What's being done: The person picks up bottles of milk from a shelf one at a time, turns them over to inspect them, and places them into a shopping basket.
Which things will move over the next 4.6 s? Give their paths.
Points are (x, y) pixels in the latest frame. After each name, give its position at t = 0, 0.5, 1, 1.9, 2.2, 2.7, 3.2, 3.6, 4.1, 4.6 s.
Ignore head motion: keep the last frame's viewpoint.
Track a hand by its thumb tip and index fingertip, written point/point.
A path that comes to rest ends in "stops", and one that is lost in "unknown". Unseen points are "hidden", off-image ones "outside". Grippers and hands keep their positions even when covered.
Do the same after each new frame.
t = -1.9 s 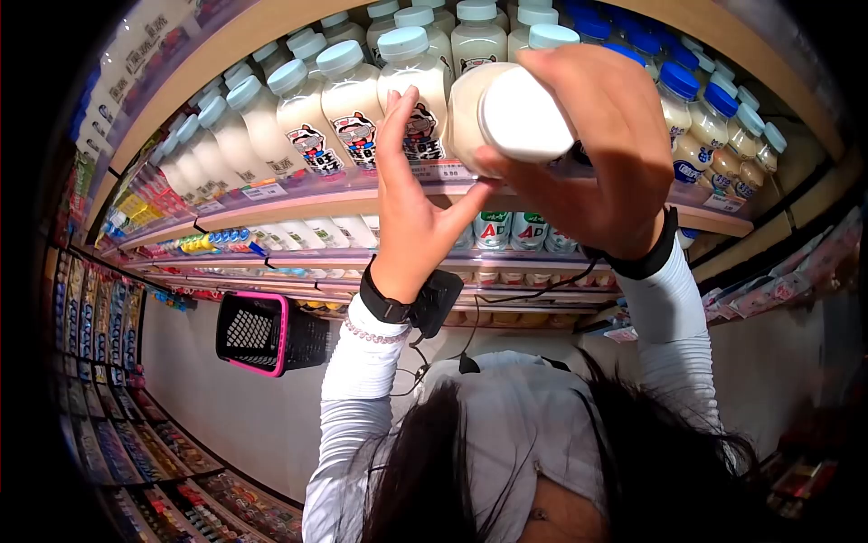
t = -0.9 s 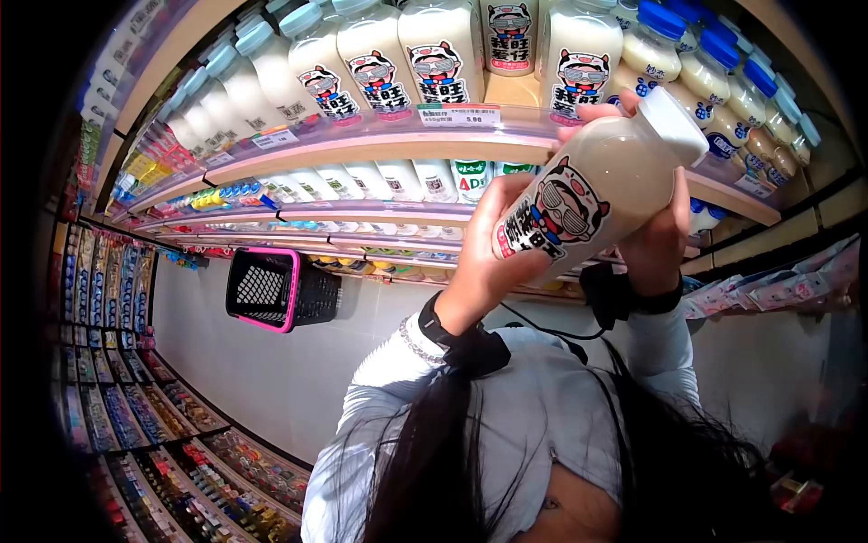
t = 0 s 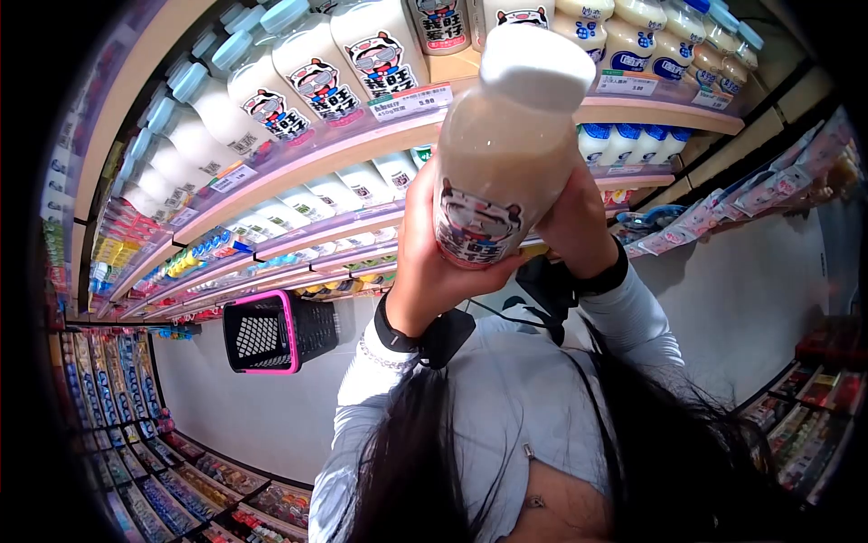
white-capped milk bottle with cartoon label: (502, 163) (344, 214) (248, 233) (191, 325) (188, 337) (170, 304) (231, 328) (259, 331) (279, 338) (303, 328)
black shopping basket with pink rim: (275, 333) (275, 333) (275, 333) (275, 333) (275, 333) (275, 333) (275, 333) (278, 332) (291, 330) (314, 333)
left hand: (516, 261)/(450, 150) (402, 294)/(354, 222) (288, 321)/(225, 249) (218, 360)/(181, 349) (218, 366)/(187, 371) (200, 344)/(176, 347) (252, 355)/(234, 348) (288, 360)/(278, 357) (303, 355)/(300, 350) (338, 348)/(333, 343)
right hand: (560, 170)/(499, 105) (346, 257)/(334, 160) (256, 226)/(251, 216) (180, 311)/(182, 306) (172, 321)/(170, 310) (170, 278)/(154, 304) (223, 326)/(228, 325) (253, 334)/(256, 319) (269, 333)/(273, 317) (300, 332)/(301, 314)

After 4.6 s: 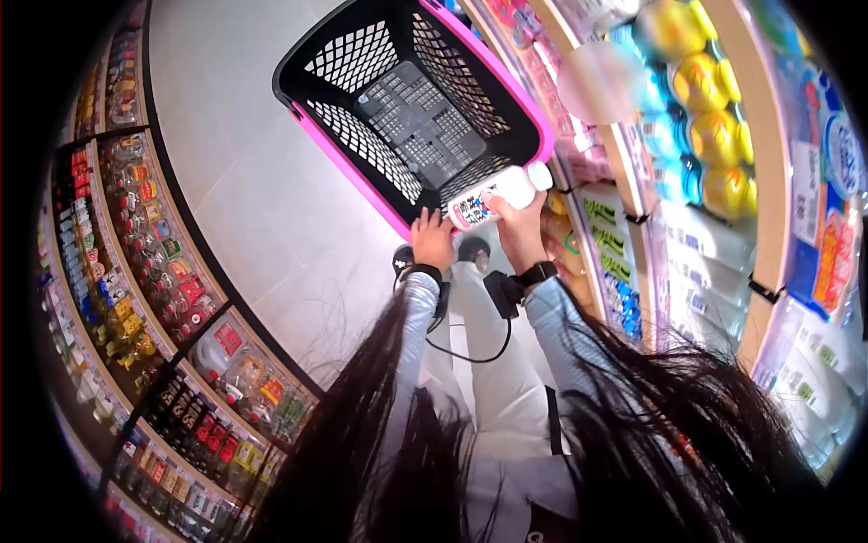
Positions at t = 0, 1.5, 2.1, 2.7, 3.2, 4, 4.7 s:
white-capped milk bottle with cartoon label: (495, 197) (481, 258) (481, 254) (459, 234) (462, 235) (469, 314) (469, 314)
black shopping basket with pink rim: (414, 119) (439, 185) (428, 197) (429, 214) (429, 214) (545, 508) outside
left hand: (448, 235)/(449, 218) (494, 276)/(486, 259) (486, 267)/(486, 249) (460, 245)/(458, 233) (463, 254)/(464, 236) (478, 431)/(482, 411) unknown
right hand: (489, 197)/(519, 176) (504, 295)/(541, 288) (471, 321)/(485, 313) (486, 281)/(493, 270) (479, 236)/(469, 242) (623, 508)/(623, 494) unknown

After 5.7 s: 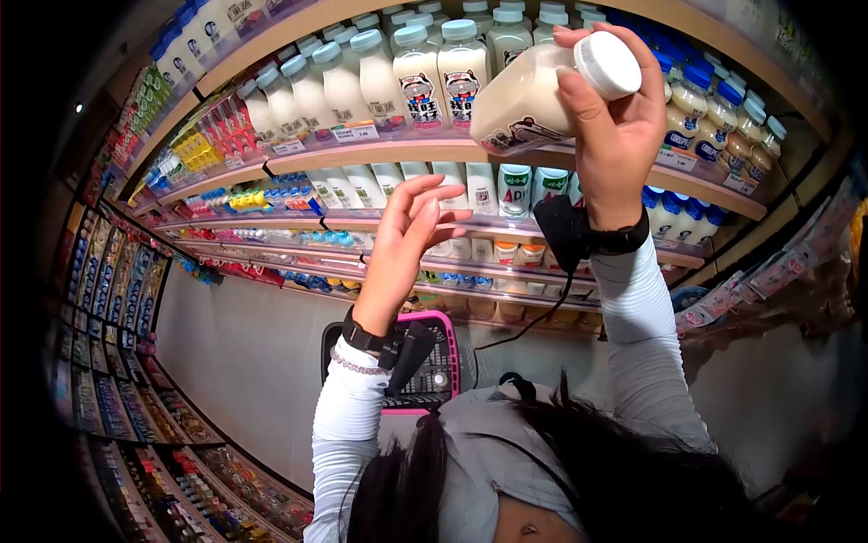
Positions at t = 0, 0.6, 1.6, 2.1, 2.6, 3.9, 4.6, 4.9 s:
white-capped milk bottle with cartoon label: (545, 98) (477, 220) (477, 265) (479, 272) (483, 274) (488, 270) (501, 259) (486, 249)
left hand: (427, 197)/(445, 179) (405, 272)/(428, 227) (481, 324)/(389, 349) (486, 340)/(395, 357) (484, 342)/(405, 356) (408, 290)/(477, 272) (432, 294)/(510, 283) (421, 289)/(511, 306)
right hand: (563, 75)/(594, 27) (560, 168)/(511, 110) (478, 326)/(470, 215) (485, 335)/(468, 220) (496, 336)/(480, 222) (492, 355)/(504, 214) (531, 267)/(508, 188) (518, 247)/(494, 199)

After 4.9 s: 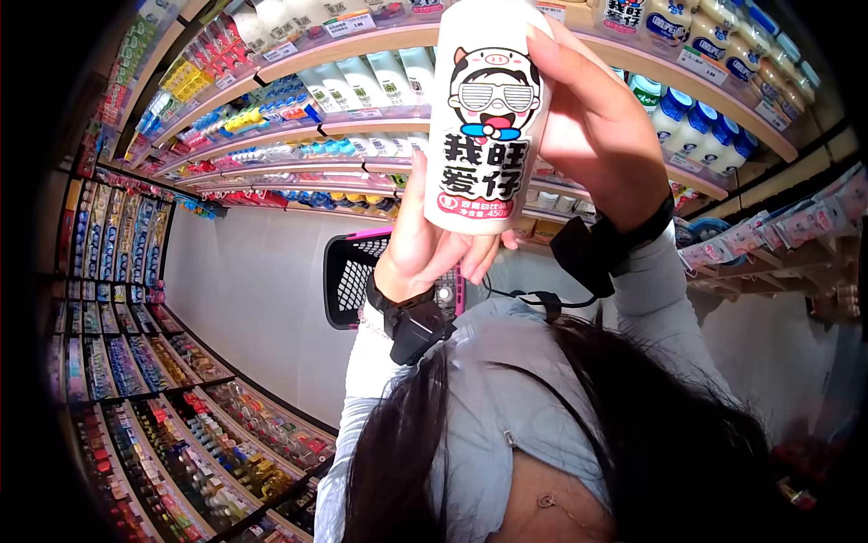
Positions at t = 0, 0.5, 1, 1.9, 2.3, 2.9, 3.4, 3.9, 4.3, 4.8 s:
white-capped milk bottle with cartoon label: (488, 109) (492, 102) (489, 101) (425, 180) (399, 227) (394, 282) (421, 285) (434, 291) stops
left hand: (408, 149)/(517, 173) (412, 145)/(511, 167) (413, 141)/(506, 162) (434, 165)/(399, 143) (405, 213)/(383, 206) (388, 280)/(380, 269) (419, 282)/(412, 274) (434, 298)/(428, 288) (417, 278)/(416, 274) (385, 239)/(383, 233)
right hand: (523, 72)/(493, 30) (519, 75)/(490, 28) (530, 61)/(496, 25) (423, 210)/(412, 154) (396, 242)/(387, 209) (393, 276)/(394, 271) (419, 270)/(415, 278) (430, 280)/(430, 291) (425, 275)/(424, 280) (421, 152)/(422, 142)

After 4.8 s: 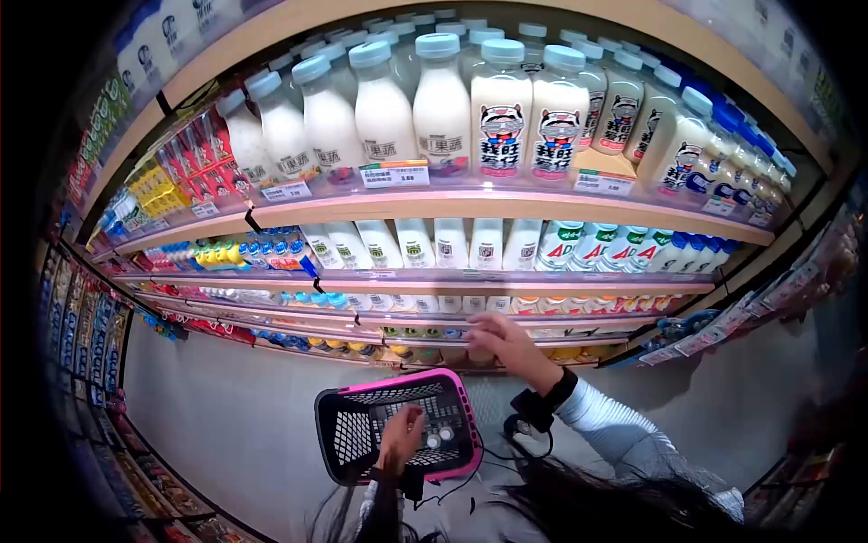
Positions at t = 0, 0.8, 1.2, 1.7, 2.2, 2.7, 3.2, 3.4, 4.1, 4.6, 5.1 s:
white-capped milk bottle with cartoon label: (557, 115) (555, 112) (701, 163) (712, 324) (721, 339) (702, 352) (722, 360) (719, 359) (719, 355) (712, 351) (690, 395)
left hand: (422, 417)/(417, 410) (605, 386)/(602, 357) (651, 346)/(636, 294) (683, 374)/(656, 315) (715, 399)/(668, 360) (684, 384)/(730, 409) (702, 432)/(679, 387) (691, 426)/(654, 379) (687, 398)/(701, 410) (685, 420)/(698, 404) (739, 396)/(723, 313)
right hand: (478, 338)/(471, 322) (547, 129)/(571, 76) (692, 213)/(723, 122) (738, 395)/(745, 256) (790, 325)/(731, 251) (743, 310)/(708, 287) (782, 348)/(734, 277) (788, 357)/(743, 279) (778, 352)/(731, 274) (745, 372)/(719, 301) (707, 421)/(675, 330)

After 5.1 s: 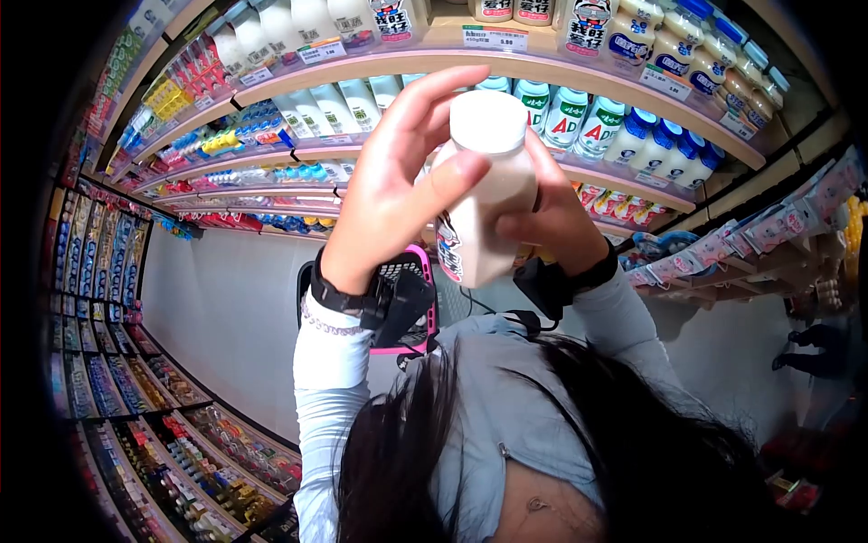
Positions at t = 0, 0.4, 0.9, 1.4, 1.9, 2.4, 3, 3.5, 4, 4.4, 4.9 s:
white-capped milk bottle with cartoon label: (484, 193) (464, 191) (405, 179) (360, 266) (372, 313) (384, 310) (393, 315) (392, 323) stops
left hand: (488, 161)/(480, 76) (444, 130)/(462, 85) (364, 150)/(359, 103) (337, 259)/(327, 253) (366, 311)/(357, 303) (383, 315)/(378, 308) (394, 324)/(387, 318) (374, 312)/(372, 308) (392, 273)/(391, 265) (409, 197)/(410, 181) (448, 8)/outside
right hand: (493, 224)/(481, 125) (491, 194)/(459, 123) (422, 252)/(421, 151) (383, 290)/(365, 247) (368, 305)/(369, 306) (379, 301)/(378, 309) (388, 306)/(387, 313) (400, 290)/(398, 294) (446, 214)/(444, 215) (500, 173)/(492, 170) (535, 76)/(530, 60)

